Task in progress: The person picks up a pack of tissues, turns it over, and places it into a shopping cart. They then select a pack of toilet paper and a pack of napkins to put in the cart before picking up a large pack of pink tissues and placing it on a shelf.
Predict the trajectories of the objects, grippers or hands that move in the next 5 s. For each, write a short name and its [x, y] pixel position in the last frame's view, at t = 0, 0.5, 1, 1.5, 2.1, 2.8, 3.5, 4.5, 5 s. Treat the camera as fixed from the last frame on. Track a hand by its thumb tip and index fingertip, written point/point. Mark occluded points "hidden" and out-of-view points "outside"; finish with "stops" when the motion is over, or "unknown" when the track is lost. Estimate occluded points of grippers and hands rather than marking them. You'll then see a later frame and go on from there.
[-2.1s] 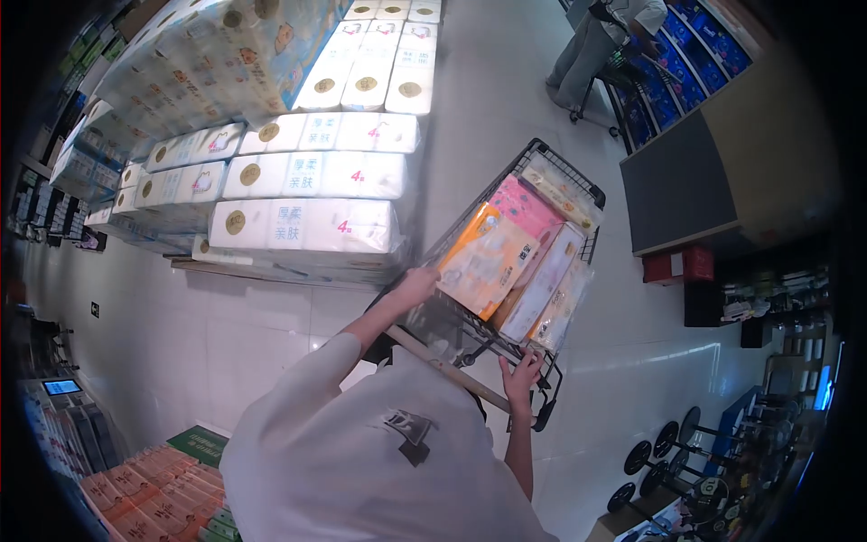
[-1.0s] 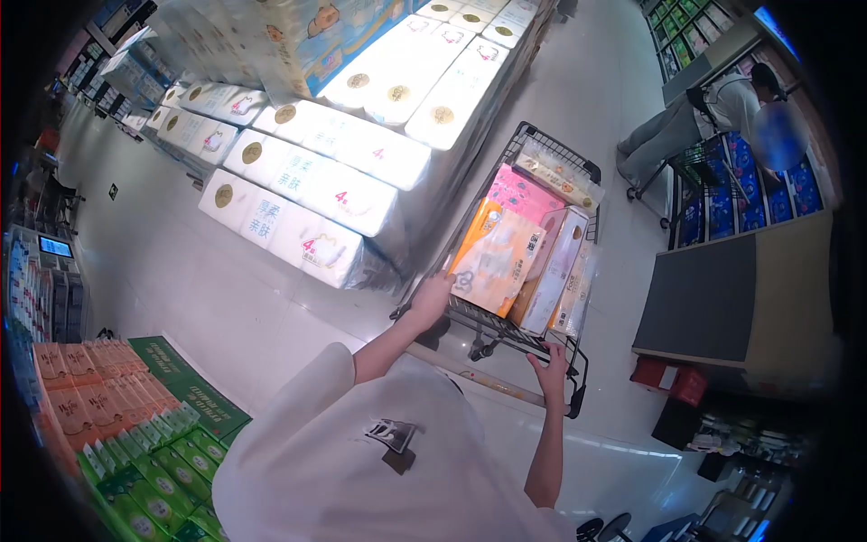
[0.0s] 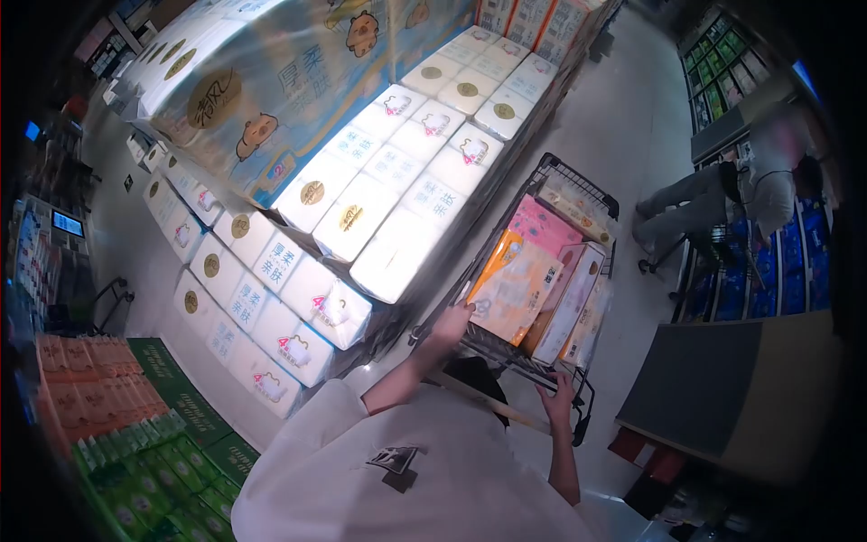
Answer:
black wire shopping cart: [535, 287] [588, 213] [641, 152] [644, 111] [632, 83] [633, 70] [654, 67] [661, 65] [661, 50]
left hand: [463, 317]/[470, 312] [504, 264]/[506, 262] [546, 214]/[546, 214] [560, 180]/[561, 180] [568, 153]/[571, 152] [582, 134]/[585, 132] [603, 121]/[604, 120] [612, 113]/[610, 112] [602, 83]/[600, 87]
right hand: [537, 387]/[549, 378] [572, 341]/[581, 333] [613, 282]/[620, 277] [626, 236]/[633, 236] [629, 202]/[635, 203] [637, 178]/[643, 179] [651, 160]/[655, 160] [656, 145]/[658, 146] [652, 118]/[649, 115]

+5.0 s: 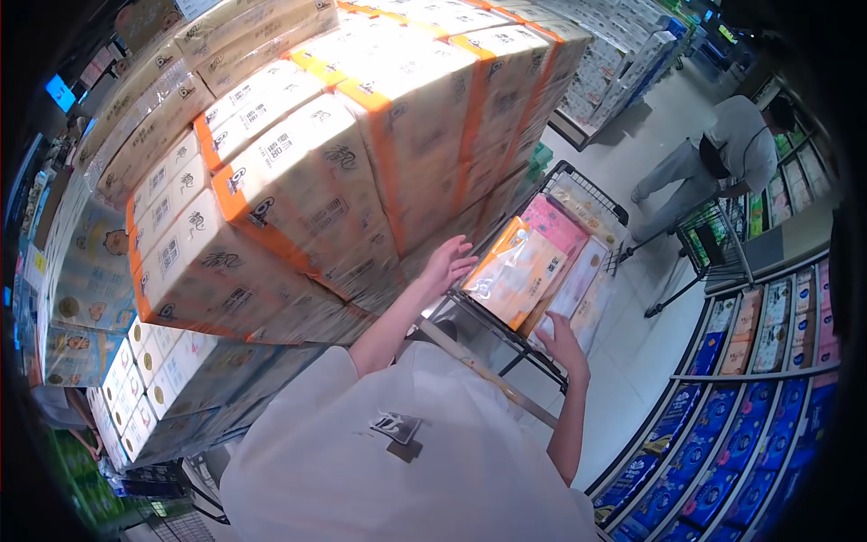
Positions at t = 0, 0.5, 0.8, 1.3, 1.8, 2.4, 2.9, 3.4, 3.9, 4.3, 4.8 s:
beige and orange tissue pack: [413, 125] [416, 132] [417, 127] [469, 180] [503, 257] [540, 290] [542, 335] [555, 357] [586, 287] [581, 341] [573, 348]
left hand: [457, 239]/[464, 236] [396, 202]/[420, 194] [394, 199]/[411, 189] [383, 203]/[420, 190] [468, 280]/[453, 260] [483, 344]/[471, 304] [477, 367]/[474, 322] [481, 369]/[484, 320] [480, 259]/[494, 242] [499, 294]/[515, 294] [503, 297]/[525, 309]
right hand: [537, 330]/[548, 312] [396, 124]/[401, 78] [394, 142]/[402, 96] [580, 190]/[544, 180] [592, 274]/[563, 259] [636, 318]/[606, 285] [617, 303]/[587, 271] [623, 304]/[590, 268] [673, 347]/[661, 305] [663, 342]/[654, 302] [666, 363]/[644, 323]

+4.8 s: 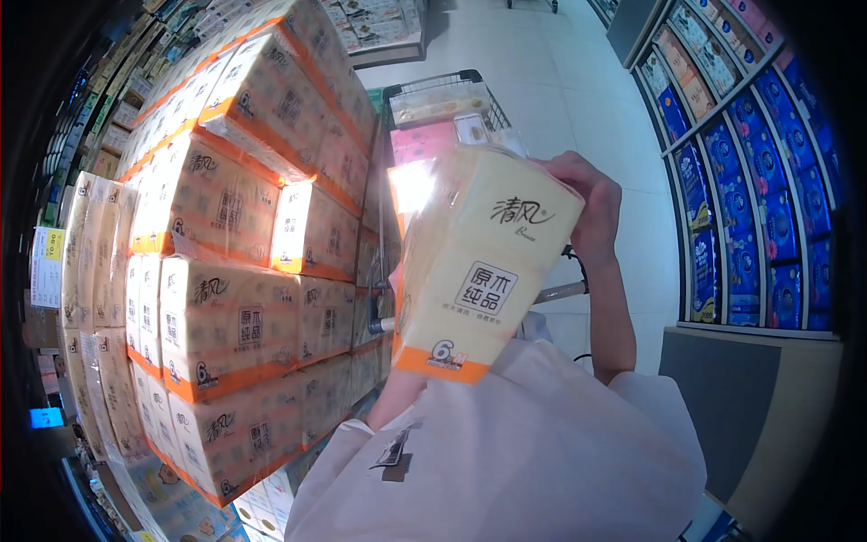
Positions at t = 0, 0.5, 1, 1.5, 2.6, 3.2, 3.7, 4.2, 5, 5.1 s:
beige and orange tissue pack: [481, 264] [540, 283] [477, 205] [430, 179] [425, 201] [419, 184] stops
beige and orange tissue pack: [233, 325] [233, 325] [233, 325] [233, 325] [233, 325] [233, 325] [233, 325] [234, 315] [336, 312] [341, 305]
left hand: [404, 266]/[444, 248] [444, 270]/[486, 264] [395, 259]/[419, 249] [412, 196]/[376, 180] [420, 243]/[391, 227] [355, 277]/[355, 263] [296, 351]/[302, 319] [293, 354]/[287, 329] [306, 362]/[306, 335] [304, 356]/[305, 327]
right hand: [598, 187]/[537, 169] [537, 188]/[506, 196] [520, 205]/[500, 215] [469, 203]/[475, 194] [463, 235]/[477, 212] [359, 248]/[348, 236] [224, 352]/[184, 347] [223, 364]/[183, 345] [384, 276]/[367, 270] [393, 268]/[375, 261]

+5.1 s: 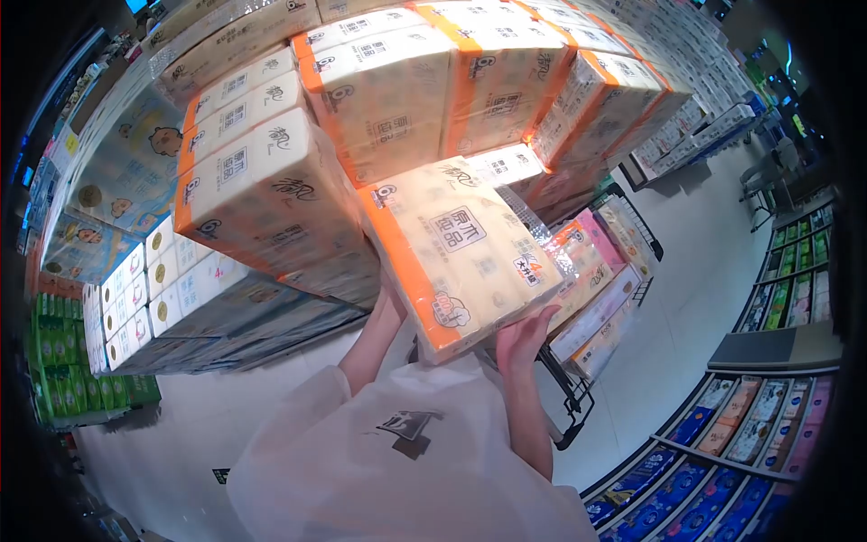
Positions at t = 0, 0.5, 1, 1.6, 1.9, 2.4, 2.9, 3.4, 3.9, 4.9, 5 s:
black wire shopping cart: [593, 298] [593, 298] [593, 298] [593, 298] [593, 298] [593, 298] [593, 298] [593, 298] [593, 298] [600, 282] [604, 278]
beige and orange tissue pack: [463, 255] [499, 273] [512, 281] [513, 294] [517, 294] [496, 267] [548, 285] [577, 272] [559, 278] stops
left hand: [393, 241]/[423, 229] [394, 241]/[443, 232] [404, 252]/[468, 256] [401, 232]/[429, 199] [397, 222]/[434, 201] [386, 275]/[389, 233] [491, 287]/[482, 255] [543, 297]/[530, 273] [524, 297]/[512, 281] [500, 264]/[502, 260] [503, 261]/[506, 257]
right hand: [560, 305]/[535, 275] [597, 317]/[575, 292] [600, 320]/[581, 290] [612, 341]/[590, 318] [610, 338]/[587, 321] [602, 332]/[582, 307] [588, 311]/[608, 300] [610, 282]/[627, 281] [590, 292]/[605, 292] [572, 369]/[571, 371] [575, 367]/[573, 367]

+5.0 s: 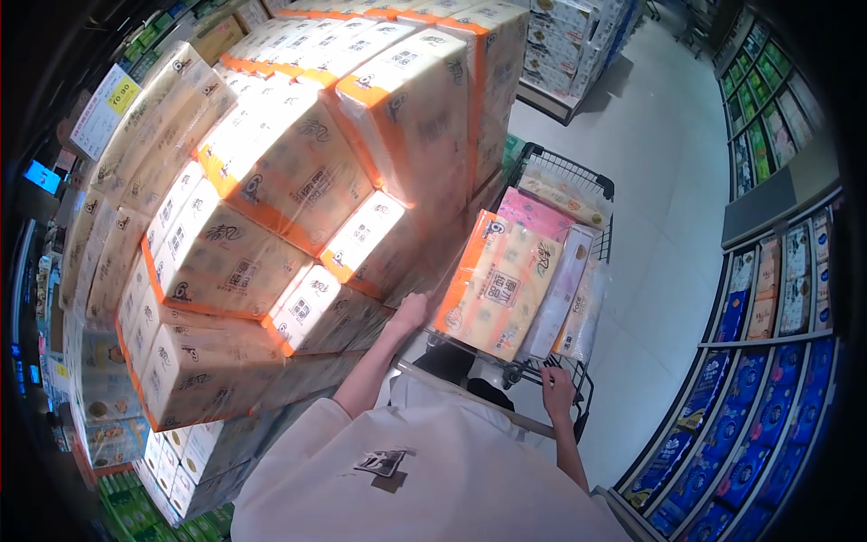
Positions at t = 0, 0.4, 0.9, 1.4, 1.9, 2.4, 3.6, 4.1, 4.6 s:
black wire shopping cart: [522, 282] [539, 231] [563, 183] [588, 153] [619, 122] [630, 97] [601, 41] [581, 30] [564, 15]
left hand: [426, 305]/[429, 297] [449, 269]/[449, 269] [481, 229]/[483, 212] [509, 204]/[510, 182] [543, 175]/[540, 154] [559, 151]/[555, 129] [556, 102]/[544, 88] [546, 92]/[530, 79] [531, 75]/[518, 69]
right hand: [544, 371]/[544, 370] [568, 332]/[562, 340] [596, 287]/[588, 294] [624, 246]/[618, 259] [646, 205]/[641, 215] [651, 168]/[648, 176] [625, 94]/[624, 101] [606, 74]/[606, 80] [584, 53]/[587, 60]

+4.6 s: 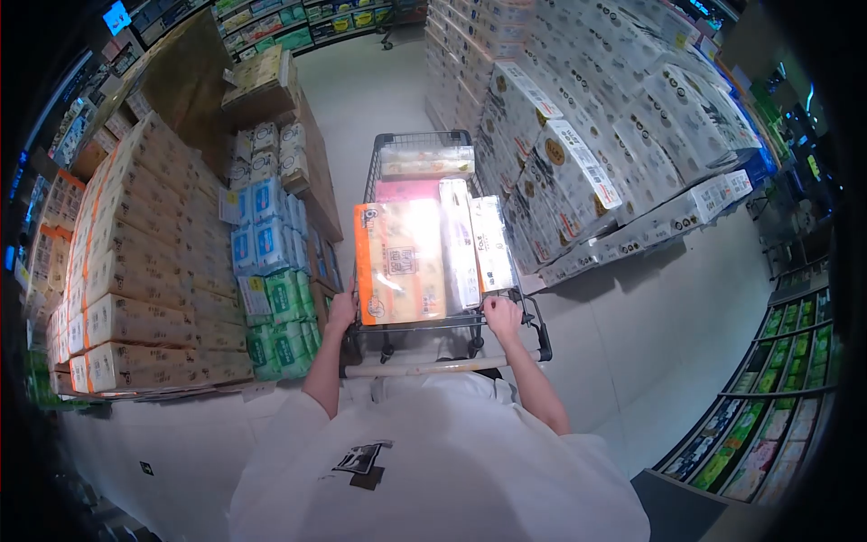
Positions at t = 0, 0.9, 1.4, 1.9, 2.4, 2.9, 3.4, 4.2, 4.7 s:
black wire shopping cart: [427, 251] [414, 199] [400, 166] [387, 143] [389, 130] [385, 103] [380, 86] [366, 64] [363, 60]
left hand: [355, 298]/[351, 276] [346, 248]/[343, 228] [339, 216]/[333, 196] [337, 187]/[329, 173] [337, 176]/[330, 159] [335, 143]/[329, 133] [329, 121]/[328, 119] [320, 93]/[320, 92] [315, 88]/[316, 87]
right hand: [488, 298]/[490, 306] [471, 229]/[471, 239] [457, 194]/[457, 204] [445, 167]/[450, 176] [440, 146]/[442, 154] [427, 112]/[431, 121] [417, 92]/[420, 101] [396, 70]/[399, 78] [388, 62]/[390, 69]

